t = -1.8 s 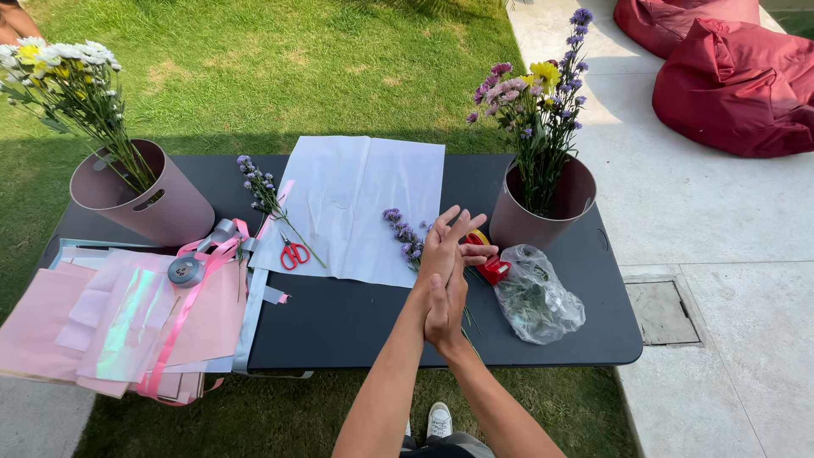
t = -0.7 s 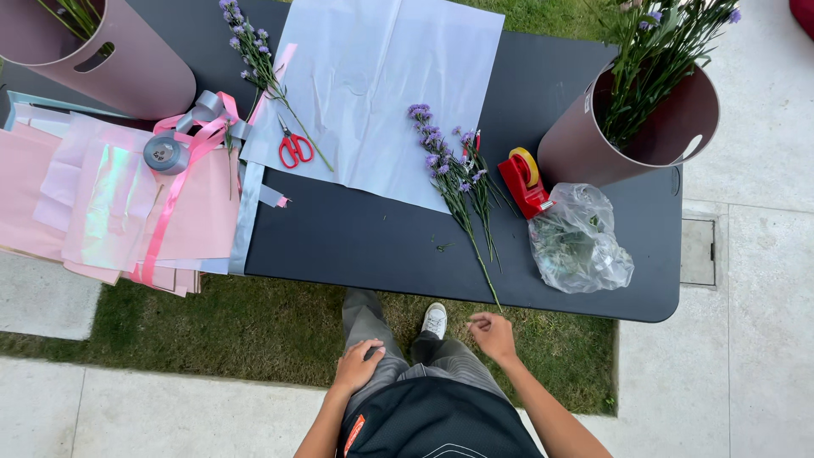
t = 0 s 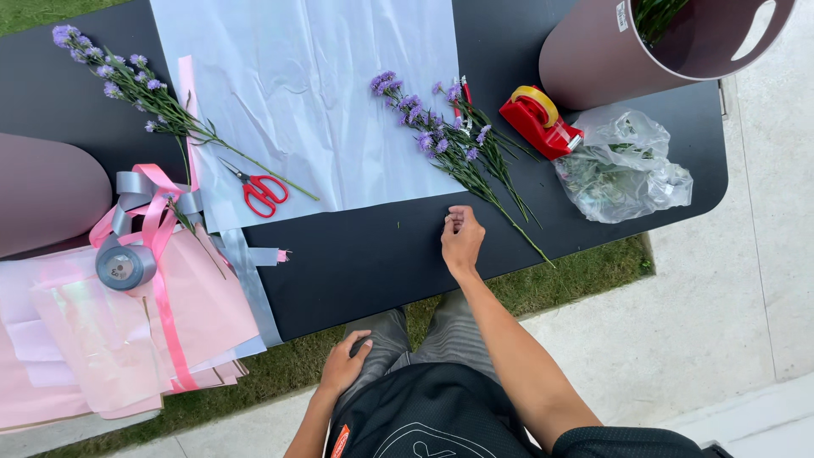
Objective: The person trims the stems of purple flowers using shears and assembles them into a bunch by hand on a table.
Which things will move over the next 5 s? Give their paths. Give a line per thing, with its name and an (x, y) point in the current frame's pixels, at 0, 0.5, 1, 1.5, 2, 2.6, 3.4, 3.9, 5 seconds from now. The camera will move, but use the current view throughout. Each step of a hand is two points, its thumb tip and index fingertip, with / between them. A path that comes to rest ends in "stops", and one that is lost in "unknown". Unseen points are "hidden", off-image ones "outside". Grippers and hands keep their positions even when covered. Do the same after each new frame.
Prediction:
clear plastic bag of leaf trimmings: (621, 168) (621, 168) (612, 163) (599, 166) (612, 164) stops
small bunch of purple flower sprigs: (492, 153) (492, 153) (492, 153) (492, 153) (492, 153) (492, 153) (487, 144) (453, 148) (445, 129)
left hand: (370, 341)/(373, 333) (548, 240)/(547, 228) (609, 184)/(611, 195) (611, 193)/(609, 203) (606, 188)/(609, 197) (505, 229)/(521, 229) (466, 200)/(471, 192) (460, 149)/(456, 147) (454, 145)/(457, 139)
right hand: (454, 219)/(450, 209) (652, 183)/(665, 179) (656, 140)/(651, 133) (622, 157)/(616, 156) (643, 158)/(638, 152) (549, 184)/(543, 179) (506, 167)/(501, 165) (470, 182)/(465, 177) (455, 167)/(455, 160)

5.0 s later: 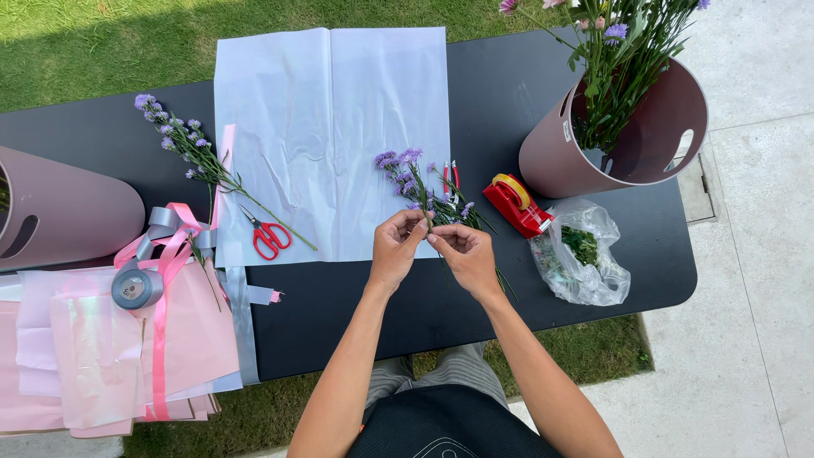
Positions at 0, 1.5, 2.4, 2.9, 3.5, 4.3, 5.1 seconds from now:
small bunch of purple flower sprigs: (422, 204) (433, 233) (432, 222) (403, 220) (377, 223) (481, 235) (422, 244)
left hand: (427, 218)/(431, 213) (439, 236)/(438, 234) (441, 235)/(438, 232) (417, 226)/(418, 227) (401, 229)/(402, 224) (492, 238)/(492, 237) (439, 256)/(437, 250)
right hand: (426, 236)/(428, 230) (496, 224)/(494, 224) (453, 259)/(448, 256) (451, 261)/(443, 256) (418, 236)/(418, 233) (605, 260)/(604, 248) (505, 233)/(506, 228)

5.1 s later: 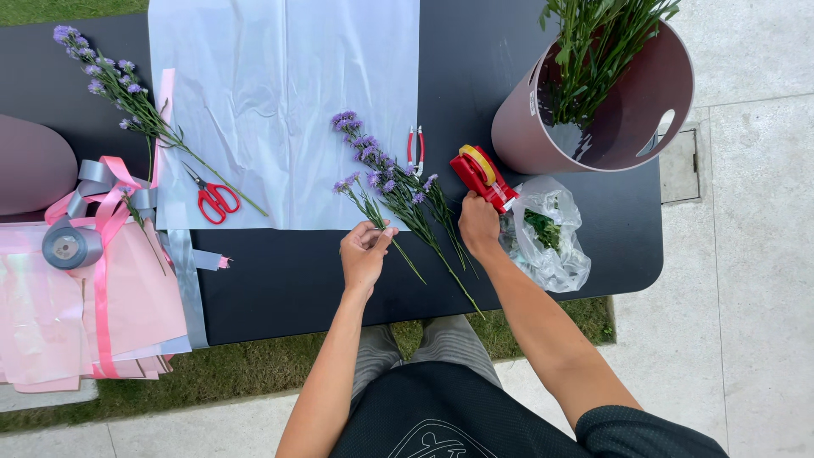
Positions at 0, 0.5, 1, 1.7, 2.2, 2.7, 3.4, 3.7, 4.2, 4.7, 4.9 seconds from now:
small bunch of purple flower sprigs: (374, 219) (380, 216) (394, 206) (407, 200) (408, 206) (406, 210) (438, 212) (495, 220) (494, 214) (470, 215) (452, 217)
left hand: (391, 232)/(389, 225) (395, 230)/(395, 223) (400, 214)/(402, 207) (422, 213)/(421, 205) (427, 223)/(419, 225) (425, 226)/(416, 231) (454, 229)/(448, 230) (511, 241)/(507, 239) (515, 232)/(510, 227) (489, 234)/(483, 234) (470, 235)/(466, 235)
right hand: (471, 209)/(473, 203) (467, 204)/(468, 199) (458, 222)/(452, 227) (434, 241)/(430, 248) (426, 220)/(429, 212) (427, 219)/(428, 215) (560, 242)/(557, 241) (570, 244)/(571, 232) (546, 247)/(547, 240) (521, 244)/(517, 237) (469, 252)/(467, 243)

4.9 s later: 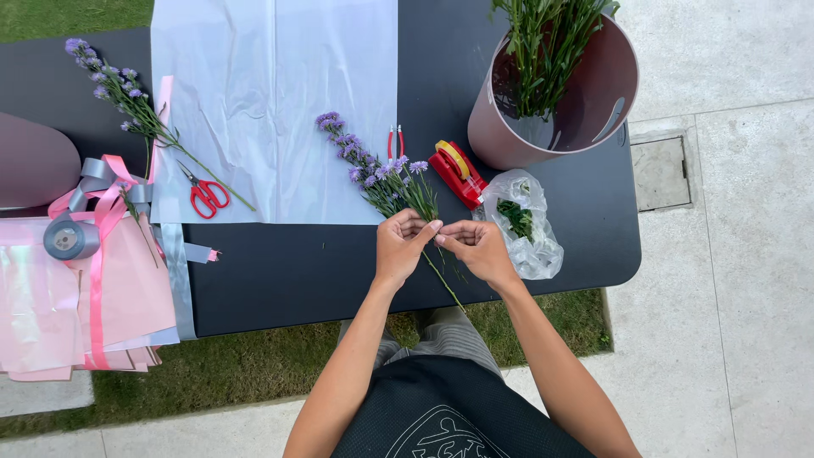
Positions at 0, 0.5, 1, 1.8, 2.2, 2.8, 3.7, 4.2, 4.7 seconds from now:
small bunch of purple flower sprigs: (421, 206) (377, 203) (358, 203) (358, 205) (382, 192) (385, 189) (386, 198) (386, 201) (412, 205)
left hand: (438, 222)/(434, 223) (389, 222)/(387, 220) (373, 217)/(375, 215) (370, 218)/(372, 214) (396, 204)/(397, 201) (404, 210)/(398, 217) (401, 217)/(402, 218) (399, 217)/(400, 215) (427, 219)/(431, 218)
right hand: (438, 240)/(437, 232) (390, 228)/(389, 224) (379, 238)/(379, 230) (441, 225)/(440, 226) (418, 233)/(413, 237) (405, 221)/(407, 213) (409, 211)/(416, 206) (417, 224)/(415, 227) (524, 240)/(524, 239)

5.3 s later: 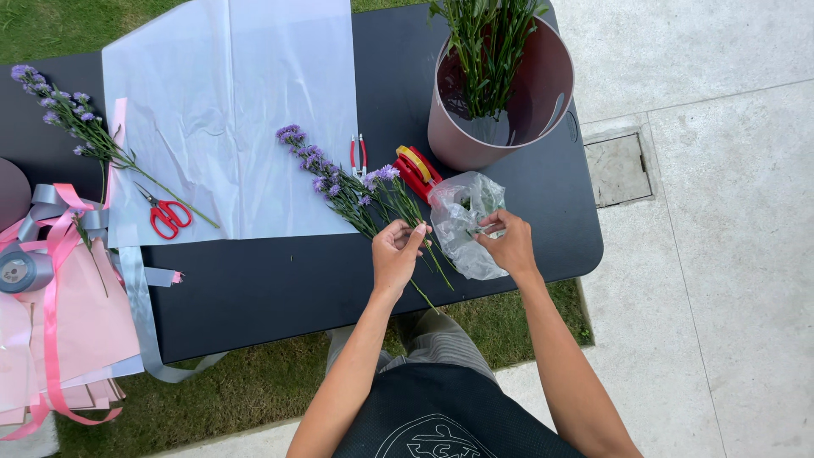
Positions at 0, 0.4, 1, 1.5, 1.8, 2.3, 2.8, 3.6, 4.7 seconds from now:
small bunch of purple flower sprigs: (406, 212) (401, 215) (338, 211) (237, 214) (222, 213) (235, 204) (238, 199) (253, 203) (248, 207)
left hand: (423, 226)/(426, 225) (418, 230)/(421, 227) (354, 226)/(356, 218) (265, 227)/(265, 220) (256, 228)/(252, 221) (261, 223)/(259, 216) (262, 218)/(257, 213) (272, 231)/(271, 220) (276, 232)/(274, 225)
right hand: (479, 236)/(480, 227) (475, 241)/(477, 231) (373, 262)/(369, 252) (319, 242)/(301, 246) (309, 240)/(296, 244) (301, 245)/(290, 245) (292, 259)/(293, 251) (293, 259)/(293, 255) (301, 263)/(301, 256)

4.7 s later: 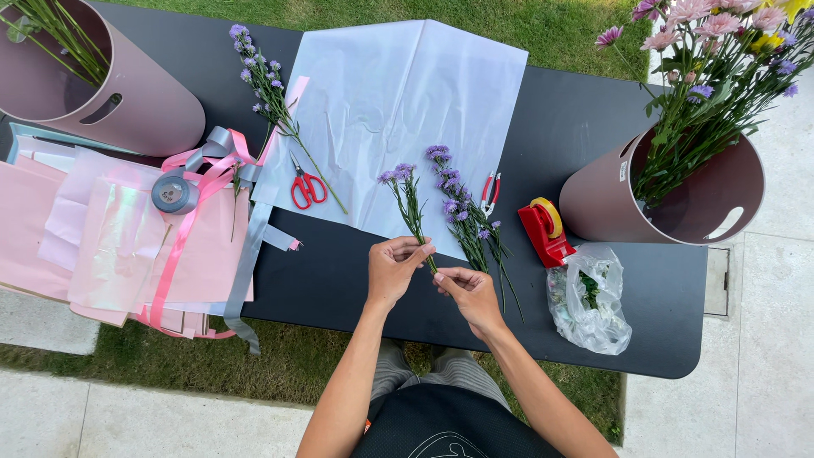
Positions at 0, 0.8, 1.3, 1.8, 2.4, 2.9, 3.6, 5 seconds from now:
small bunch of purple flower sprigs: (411, 214) (412, 209) (430, 218) (442, 226) (475, 232) (471, 231) (450, 231) (439, 225)
forked purple flower sprig: (499, 254) (499, 254) (499, 254) (499, 254) (499, 254) (499, 254) (499, 254) (521, 214)
left hand: (434, 246)/(430, 238) (437, 238)/(433, 233) (451, 249)/(450, 245) (463, 258)/(462, 255) (482, 264)/(477, 257) (480, 267)/(472, 258) (468, 262)/(461, 252) (457, 257)/(454, 250)
right hand: (436, 278)/(435, 272) (439, 267)/(436, 263) (505, 275)/(505, 269) (512, 273)/(511, 272) (484, 268)/(485, 262) (479, 265)/(479, 257) (469, 285)/(466, 272) (531, 253)/(530, 246)

